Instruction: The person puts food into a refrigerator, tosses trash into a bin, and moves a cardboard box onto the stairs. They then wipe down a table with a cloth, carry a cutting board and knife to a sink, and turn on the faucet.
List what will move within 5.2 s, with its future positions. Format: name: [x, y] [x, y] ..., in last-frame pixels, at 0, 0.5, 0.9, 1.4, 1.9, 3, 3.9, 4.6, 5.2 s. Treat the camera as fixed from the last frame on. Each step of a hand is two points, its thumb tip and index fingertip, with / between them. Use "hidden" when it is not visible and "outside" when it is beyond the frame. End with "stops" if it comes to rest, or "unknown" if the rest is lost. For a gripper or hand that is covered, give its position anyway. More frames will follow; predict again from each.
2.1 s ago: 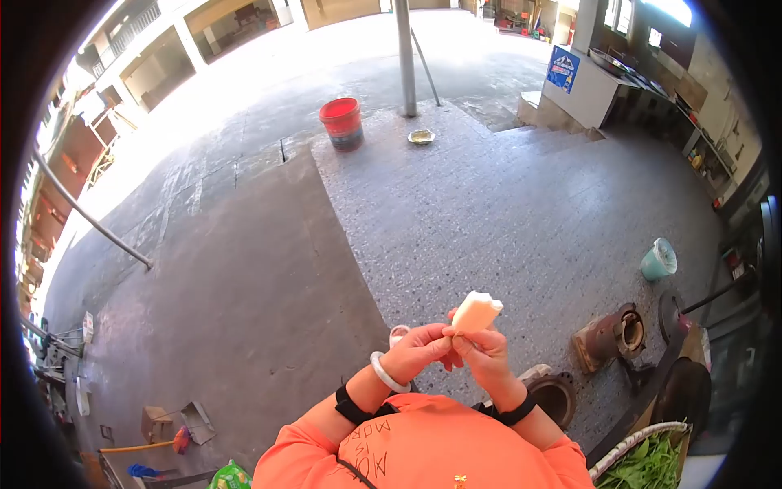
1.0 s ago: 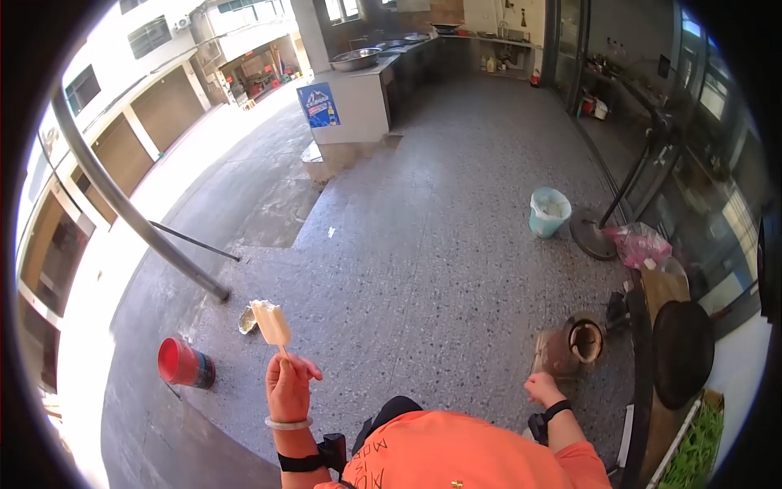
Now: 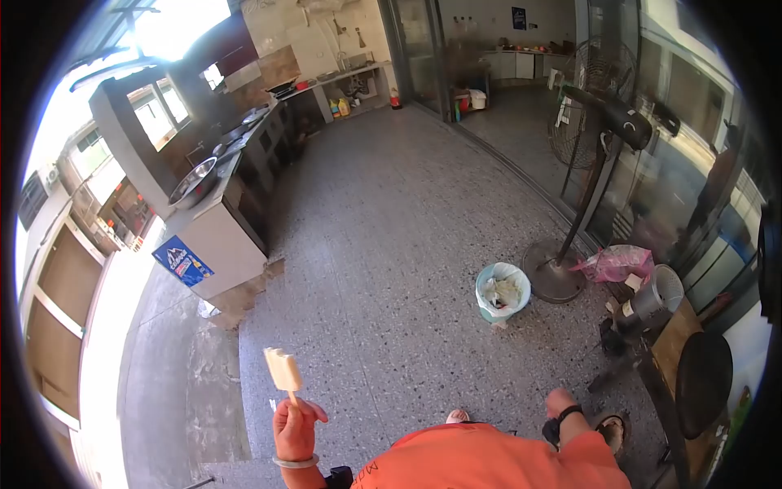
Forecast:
white ice cream bar on a stick: [283, 369] [279, 195] [361, 122] [382, 90] [432, 68] [473, 44] [490, 38] [439, 40] [389, 53]
left hand: [290, 408]/[305, 413] [291, 211]/[297, 213] [367, 129]/[370, 136] [388, 95]/[389, 101] [430, 68]/[431, 68] [476, 47]/[476, 44] [486, 40]/[485, 38] [431, 43]/[430, 42] [392, 54]/[391, 54]
right hand: [546, 406]/[545, 408] [481, 285]/[484, 290] [515, 290]/[517, 294] [475, 154]/[476, 156] [498, 191]/[494, 192] [508, 151]/[509, 152] [543, 126]/[543, 126] [480, 99]/[480, 100] [431, 83]/[431, 84]

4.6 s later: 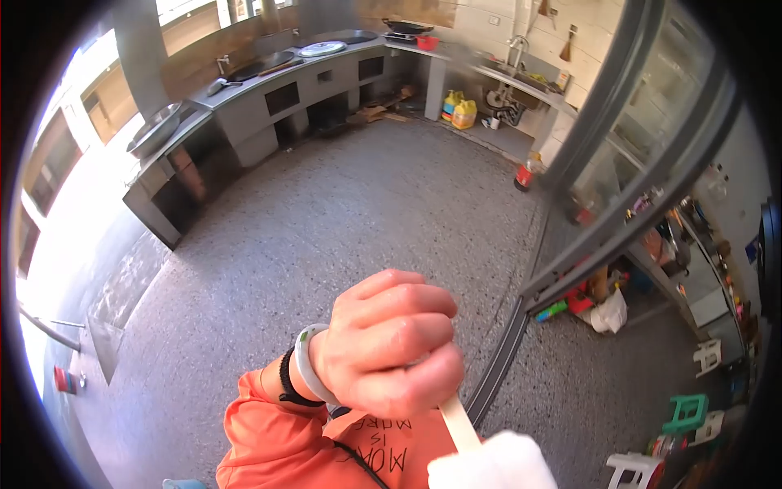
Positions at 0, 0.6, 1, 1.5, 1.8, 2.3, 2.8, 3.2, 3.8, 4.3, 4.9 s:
white ice cream bar on a stick: [491, 466] [388, 105] [387, 50] [401, 34] [384, 34] [375, 24] [381, 18] [383, 26] [445, 63] [506, 93] [614, 270]
gray cleaning cloth: hidden hidden hidden hidden [438, 50] [438, 50] [435, 48] [396, 63] [359, 104] [334, 184] [321, 292]
left hand: [446, 352]/[447, 352] [394, 116]/[392, 114] [396, 60]/[395, 60] [406, 39]/[406, 39] [390, 38]/[391, 39] [381, 28]/[382, 30] [386, 21]/[387, 24] [392, 28]/[391, 29] [449, 63]/[446, 66] [494, 88]/[489, 94] [602, 248]/[592, 253]
right hand: [501, 443]/[498, 444] [535, 256]/[534, 260] [513, 196]/[511, 199] [511, 155]/[511, 158] [452, 87]/[451, 88] [430, 61]/[432, 58] [435, 51]/[435, 50] [393, 58]/[392, 61] [355, 105]/[350, 108] [324, 174]/[324, 180] [301, 311]/[304, 312]

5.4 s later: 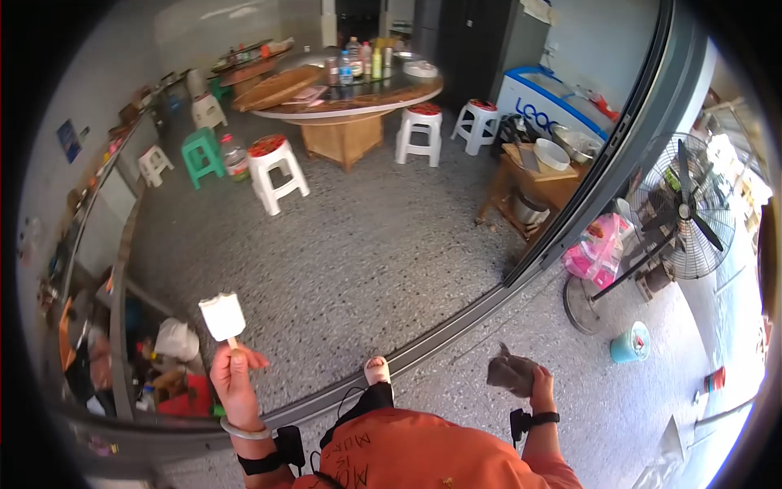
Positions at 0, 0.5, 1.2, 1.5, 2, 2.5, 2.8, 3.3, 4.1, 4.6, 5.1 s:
white ice cream bar on a stick: [222, 317] [371, 108] [366, 63] [364, 54] [373, 53] [375, 57] [376, 61] [373, 63] [315, 88] [303, 99] [305, 98]
gray cleaning cloth: [512, 373] [514, 260] [461, 93] [442, 70] [409, 84] [371, 76] [361, 84] [375, 84] [335, 89] [323, 92] [326, 88]
left hand: [240, 351]/[250, 360] [371, 117]/[373, 128] [372, 69]/[374, 75] [372, 58]/[373, 63] [383, 56]/[385, 60] [386, 60]/[387, 64] [386, 63]/[388, 67] [384, 64]/[385, 68] [326, 86]/[330, 90] [313, 101]/[315, 102] [313, 99]/[315, 101]
right hand: [535, 368]/[529, 367] [533, 244]/[526, 245] [471, 79]/[465, 80] [446, 55]/[441, 57] [407, 80]/[404, 76] [368, 71]/[364, 68] [358, 78]/[355, 76] [369, 82]/[365, 82] [331, 87]/[326, 85] stops

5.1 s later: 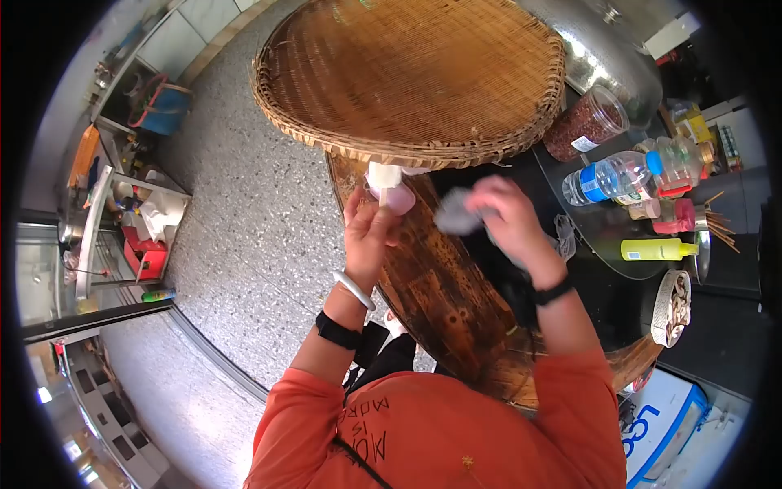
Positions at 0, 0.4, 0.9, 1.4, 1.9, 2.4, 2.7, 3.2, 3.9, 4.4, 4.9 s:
white ice cream bar on a stick: [385, 175] [431, 180] [495, 195] [447, 249] [463, 300] [395, 347] [379, 354] [334, 339] [334, 391] [420, 345] [528, 386]
gray cleaning cloth: [464, 213] [536, 249] [608, 273] [639, 333] [613, 325] [609, 297] [613, 306] [611, 290] [578, 239] [642, 343] [586, 340]
pink key fob: [396, 197] [409, 193] [480, 173] [470, 175] stops
left hand: [388, 211]/[396, 215] [419, 216]/[424, 218] [487, 234]/[490, 238] [446, 293]/[451, 289] [461, 344]/[465, 335] [409, 380]/[418, 374] [390, 387]/[401, 383] [352, 376]/[362, 372] [358, 418]/[370, 416] [424, 385]/[433, 381] [510, 418]/[515, 411]
right hand: [488, 216]/[474, 213] [508, 263]/[506, 266] [587, 250]/[584, 243] [652, 326]/[652, 316] [618, 322]/[625, 309] [621, 283]/[626, 282] [625, 297]/[629, 292] [627, 277]/[632, 273] [584, 229]/[579, 217] [650, 337]/[651, 324] [590, 347]/[595, 336]

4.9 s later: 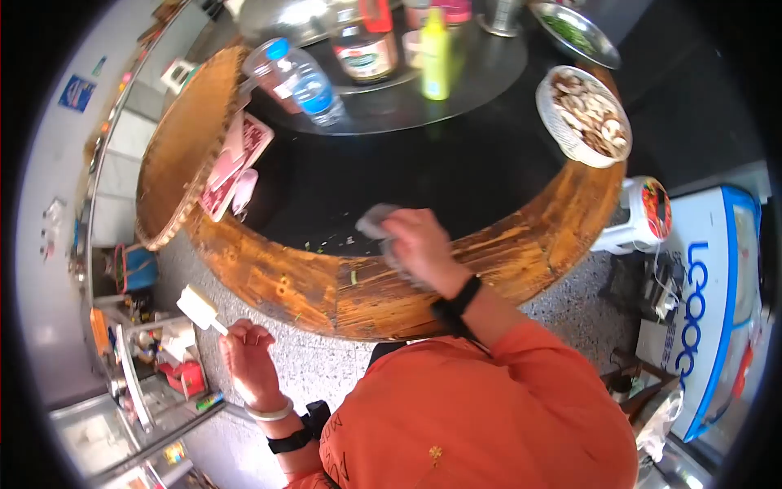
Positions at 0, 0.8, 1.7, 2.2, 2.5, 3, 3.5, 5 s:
white ice cream bar on a stick: [197, 307] [180, 355] [203, 442] [209, 442] outside outside outside outside
gray cleaning cloth: [386, 233] [406, 260] [293, 169] [353, 226] hidden hidden hidden hidden
left hand: [227, 339]/[241, 334] [205, 380]/[216, 376] [229, 451]/[236, 445] [235, 458]/[235, 448] outside outside outside outside
right hand: [411, 236]/[398, 222] [419, 277]/[416, 258] [293, 156]/[284, 146] [333, 228]/[309, 226] [261, 354]/[251, 352] [267, 426]/[269, 424] outside outside

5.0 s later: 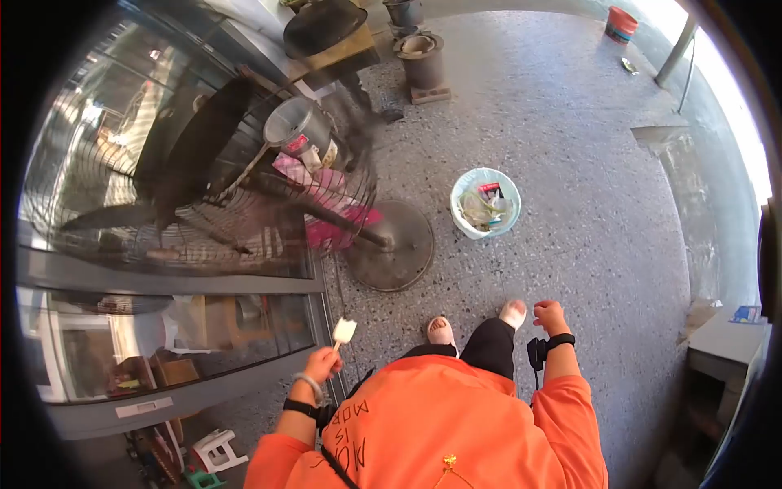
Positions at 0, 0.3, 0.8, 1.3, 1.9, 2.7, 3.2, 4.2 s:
white ice cream bar on a stick: [345, 330] [370, 359] [422, 380] [427, 416] outside outside outside [181, 465]
light blue lined trash bin: [485, 203] [485, 203] [484, 209] [475, 220] [391, 457] outside [201, 466] [172, 444]
left hand: [337, 354]/[340, 361] [375, 381]/[379, 383] [441, 393]/[446, 397] [453, 428]/[459, 424] outside outside outside [182, 461]/[181, 458]
right hand: [538, 311]/[535, 308] [530, 251]/[529, 246] [512, 219]/[516, 218] [506, 218]/[506, 215] [412, 448]/[407, 446] [239, 483]/[240, 482] [190, 447]/[194, 445] [148, 410]/[147, 414]

